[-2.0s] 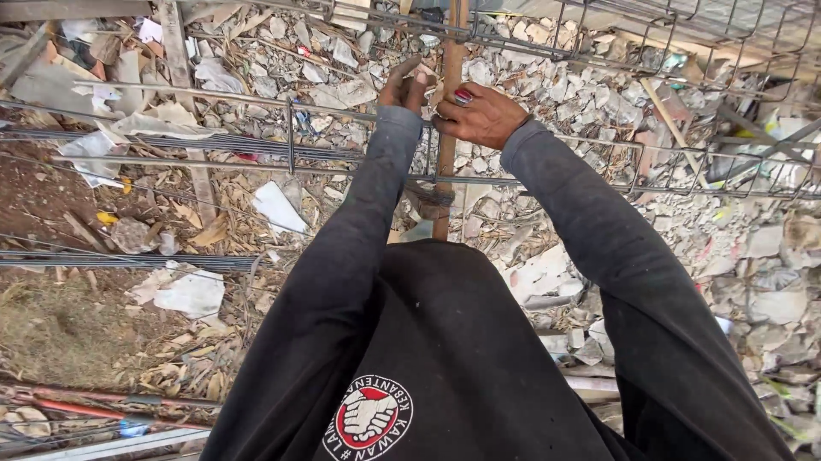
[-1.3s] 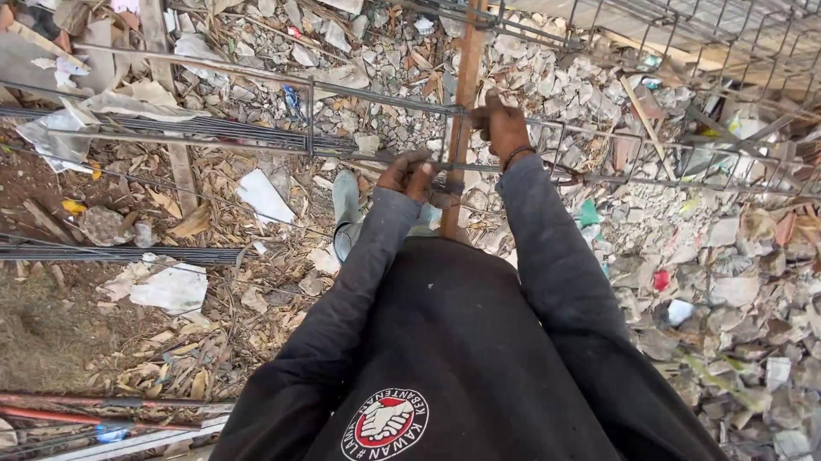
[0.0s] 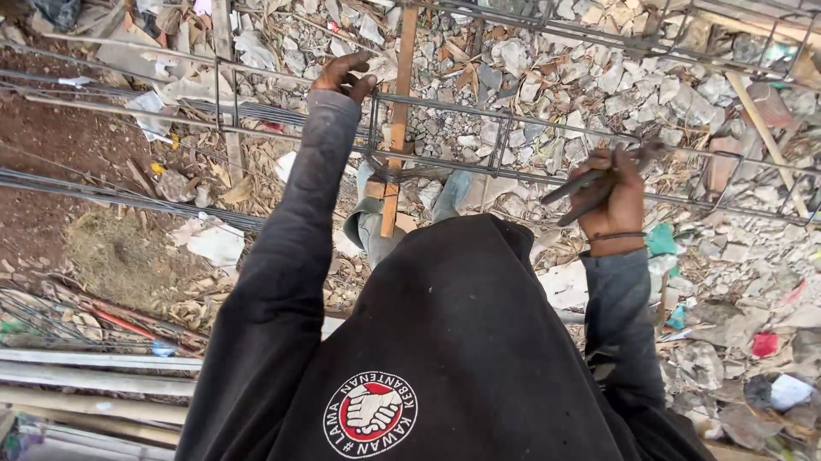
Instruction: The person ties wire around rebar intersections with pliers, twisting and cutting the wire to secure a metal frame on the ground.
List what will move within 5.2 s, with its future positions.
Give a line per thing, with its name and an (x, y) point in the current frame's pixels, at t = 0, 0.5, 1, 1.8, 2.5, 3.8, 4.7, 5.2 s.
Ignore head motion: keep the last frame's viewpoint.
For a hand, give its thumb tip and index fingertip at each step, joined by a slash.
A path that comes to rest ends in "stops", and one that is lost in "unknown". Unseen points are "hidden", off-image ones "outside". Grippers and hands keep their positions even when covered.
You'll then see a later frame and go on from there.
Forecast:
dark metal pliers: (605, 179) (510, 157) (408, 36) (414, 28) (428, 27) (499, 68) (481, 67) (459, 70)
left hand: (364, 81)/(365, 72) (395, 98)/(386, 91) (421, 93)/(408, 86) (441, 90)/(429, 79) (448, 91)/(429, 82) (478, 35)/(502, 35) (478, 48)/(495, 53) (437, 62)/(473, 54)
right hand: (630, 150)/(616, 153) (510, 189)/(510, 168) (436, 24)/(410, 33) (434, 9)/(425, 24) (456, 10)/(436, 20) (461, 72)/(489, 54) (478, 93)/(459, 45) (449, 83)/(446, 39)

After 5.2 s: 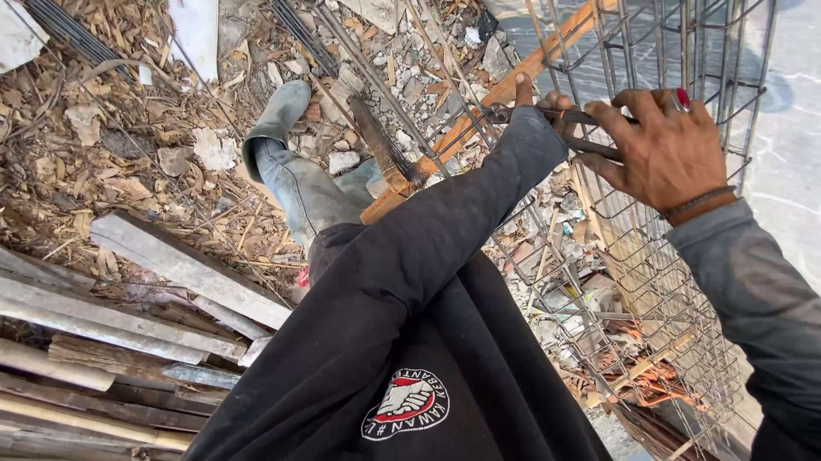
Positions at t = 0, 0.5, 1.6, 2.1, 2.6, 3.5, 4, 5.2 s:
dark metal pliers: (575, 129) (579, 134) (604, 210) (573, 271) hidden hidden hidden hidden
left hand: (520, 76)/(552, 101) (546, 89)/(569, 103) (634, 229)/(606, 222) (482, 232)/(491, 212) (430, 157)/(425, 139) (382, 177)/(376, 166) (421, 144)/(422, 131) (571, 242)/(577, 223)
right hand: (589, 151)/(608, 113) (611, 128)/(621, 137) (560, 245)/(558, 216) (598, 271)/(589, 249) unknown

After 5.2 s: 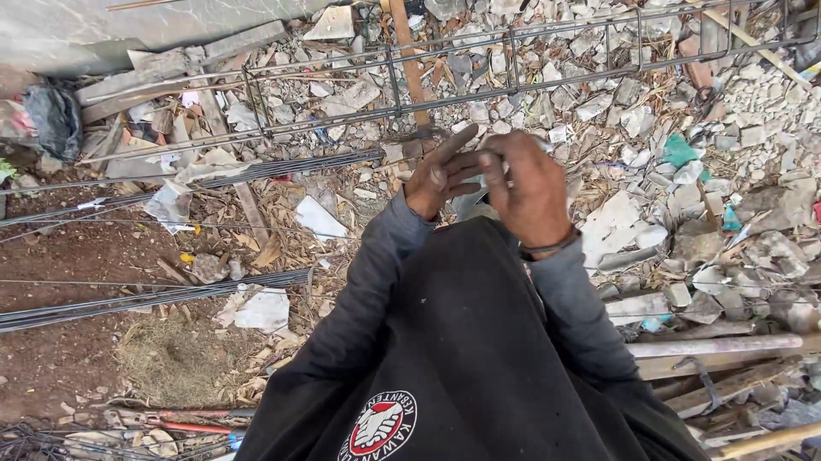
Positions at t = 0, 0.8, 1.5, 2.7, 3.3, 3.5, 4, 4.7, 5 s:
thin tie wire: (477, 159) (365, 187) (355, 234) (343, 221) (337, 233) (302, 238) (261, 191) (304, 199) (379, 193)
left hand: (438, 169)/(467, 136) (241, 95)/(239, 51) (218, 88)/(222, 58) (156, 68)/(174, 39) (133, 78)/(156, 56) (38, 123)/(65, 111) outside/(6, 127) (152, 131)/(151, 116) (299, 164)/(291, 138)
right hand: (502, 162)/(506, 159) (447, 263)/(453, 253) (436, 314)/(418, 304) (443, 293)/(448, 281) (456, 284)/(466, 271) (440, 271)/(449, 257) (443, 260)/(449, 211) (434, 249)/(425, 228) (442, 234)/(434, 212)

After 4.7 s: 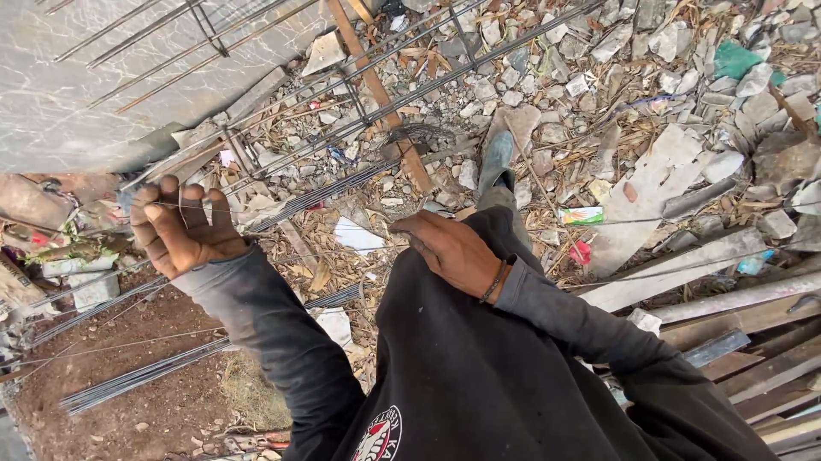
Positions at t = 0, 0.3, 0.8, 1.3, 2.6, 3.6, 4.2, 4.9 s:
thin tie wire: (276, 230) (338, 206) (351, 201) (258, 278) (462, 147) (354, 171) hidden hidden
left hand: (148, 211)/(146, 199) (258, 203)/(248, 183) (286, 201)/(296, 193) (29, 250)/(51, 242) (338, 201)/(344, 188) (251, 135)/(244, 119) (429, 242)/(431, 236) (448, 181)/(445, 173)
right hand: (410, 244)/(393, 226) (414, 228)/(395, 210) (411, 229)/(396, 212) (473, 312)/(460, 323) (604, 107)/(580, 115) (460, 204)/(454, 192) (455, 114)/(418, 40) (440, 145)/(409, 78)

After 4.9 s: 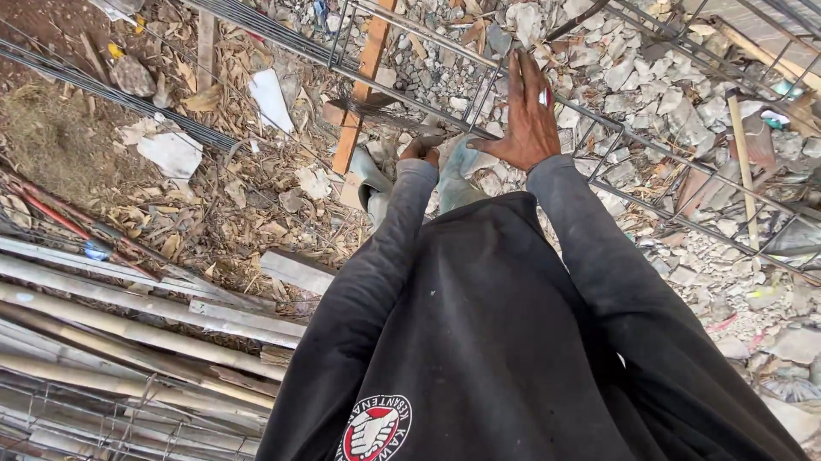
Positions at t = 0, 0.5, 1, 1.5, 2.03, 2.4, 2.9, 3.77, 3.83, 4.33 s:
thin tie wire: hidden (444, 124) (461, 111) (497, 125) (480, 133) (459, 147) (471, 149) (500, 152) (503, 147) (510, 158)
left hand: (435, 150)/(439, 142) (442, 129)/(442, 124) (459, 121)/(452, 117) (496, 113)/(480, 120) (464, 121)/(461, 115) (469, 118)/(452, 114) (474, 120)/(466, 126) (482, 155)/(487, 139) (483, 150)/(485, 137) (508, 189)/(508, 181)
right hand: (478, 144)/(519, 60) (450, 107)/(452, 93) (468, 101)/(478, 96) (509, 143)/(519, 141) (506, 152)/(518, 148) (482, 157)/(482, 158) (490, 157)/(491, 156) (516, 160)/(519, 157) (518, 158)/(521, 156) (511, 161)/(514, 159)

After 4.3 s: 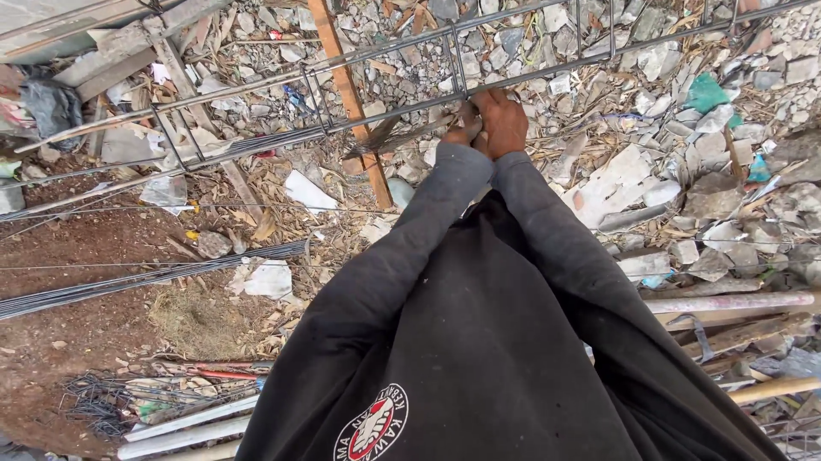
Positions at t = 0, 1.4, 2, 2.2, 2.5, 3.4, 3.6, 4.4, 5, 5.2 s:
dark metal pliers: hidden (702, 39) (473, 146) (473, 145) (465, 128) (467, 141) (471, 137) (478, 118) (485, 117) (484, 125)
thin tie wire: (468, 105) (431, 107) (447, 104) (446, 101) (448, 96) (444, 78) (435, 82) (442, 77) (446, 65) (445, 67)
left hand: (484, 133)/(482, 126) (434, 119)/(438, 120) (448, 116)/(446, 109) (449, 114)/(445, 106) (454, 114)/(448, 105) (447, 86)/(455, 105) (465, 85)/(471, 91) (480, 79)/(489, 84) (490, 75)/(511, 100) (484, 77)/(500, 97)
right hand: (470, 107)/(472, 104) (746, 56)/(738, 20) (474, 167)/(470, 130) (473, 164)/(468, 126) (471, 154)/(467, 118) (460, 146)/(455, 150) (460, 161)/(473, 142) (476, 141)/(486, 122) (487, 136)/(501, 133) (493, 136)/(498, 140)

